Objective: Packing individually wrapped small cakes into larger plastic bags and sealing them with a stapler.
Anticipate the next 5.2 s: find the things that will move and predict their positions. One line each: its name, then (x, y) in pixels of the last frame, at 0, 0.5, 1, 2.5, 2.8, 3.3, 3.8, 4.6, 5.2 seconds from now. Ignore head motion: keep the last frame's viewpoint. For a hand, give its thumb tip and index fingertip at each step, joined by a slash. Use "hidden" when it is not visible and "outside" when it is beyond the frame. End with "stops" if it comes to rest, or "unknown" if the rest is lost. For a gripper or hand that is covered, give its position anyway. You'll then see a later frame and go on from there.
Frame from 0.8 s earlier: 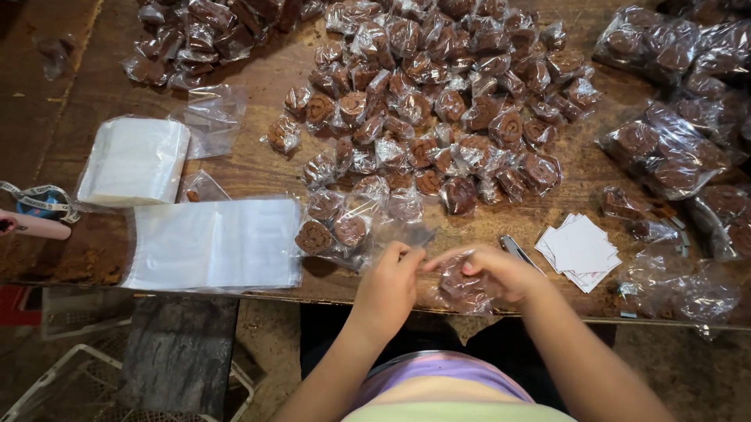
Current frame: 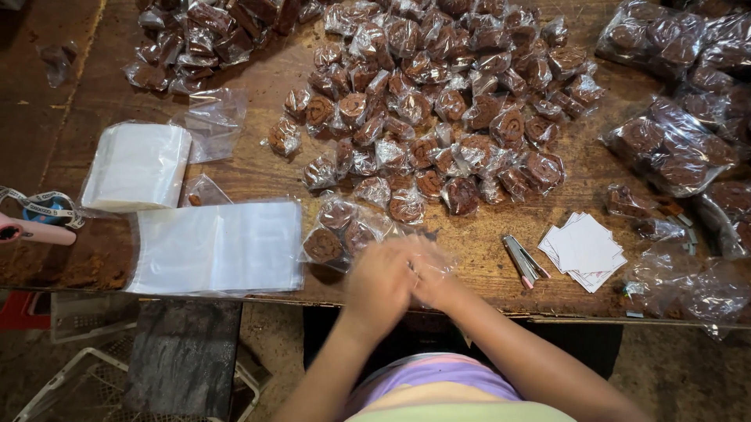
clear plastic bag of cakes: (358, 238) (365, 243) (360, 240) (365, 234) (368, 238) (369, 235) (379, 239) (370, 244) (370, 244)
handful of wrapped chocolate cakes: (460, 195) (460, 195) (464, 163) (430, 236) (439, 236) (425, 243) (421, 257) hidden hidden
left hand: (405, 269)/(419, 248) (392, 261)/(362, 220) (392, 260)/(362, 219) (418, 272)/(425, 230) (426, 274)/(427, 224) (407, 279)/(410, 216) (401, 284)/(390, 224) (400, 287)/(402, 226) (401, 278)/(392, 228)
right hand: (389, 262)/(390, 249) (446, 262)/(439, 257) (465, 173)/(476, 152) (419, 240)/(422, 210) (419, 231)/(432, 220) (399, 265)/(414, 228) (411, 273)/(419, 262) (405, 263)/(393, 244) (413, 258)/(392, 243)

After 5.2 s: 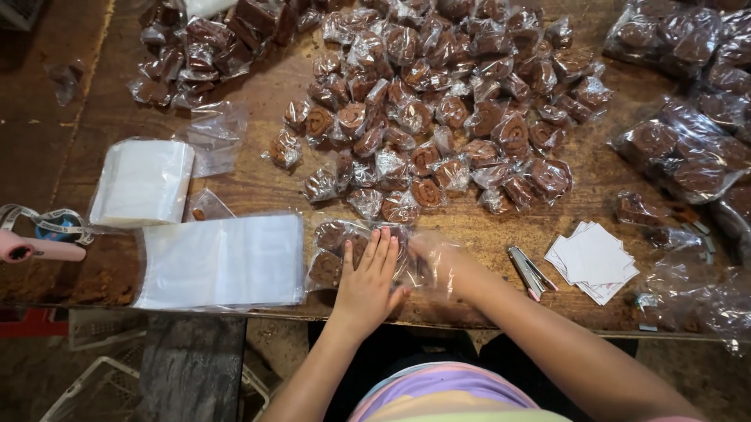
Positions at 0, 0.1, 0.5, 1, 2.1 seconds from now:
white paper label: (593, 257) (593, 257) (593, 257) (591, 256) (417, 266)
left hand: (405, 289)/(395, 239) (408, 289)/(395, 238) (406, 292)/(398, 239) (409, 297)/(395, 267) (455, 332)/(476, 288)
right hand: (416, 270)/(395, 254) (421, 265)/(398, 239) (423, 274)/(404, 251) (594, 260)/(604, 249) (443, 262)/(434, 256)

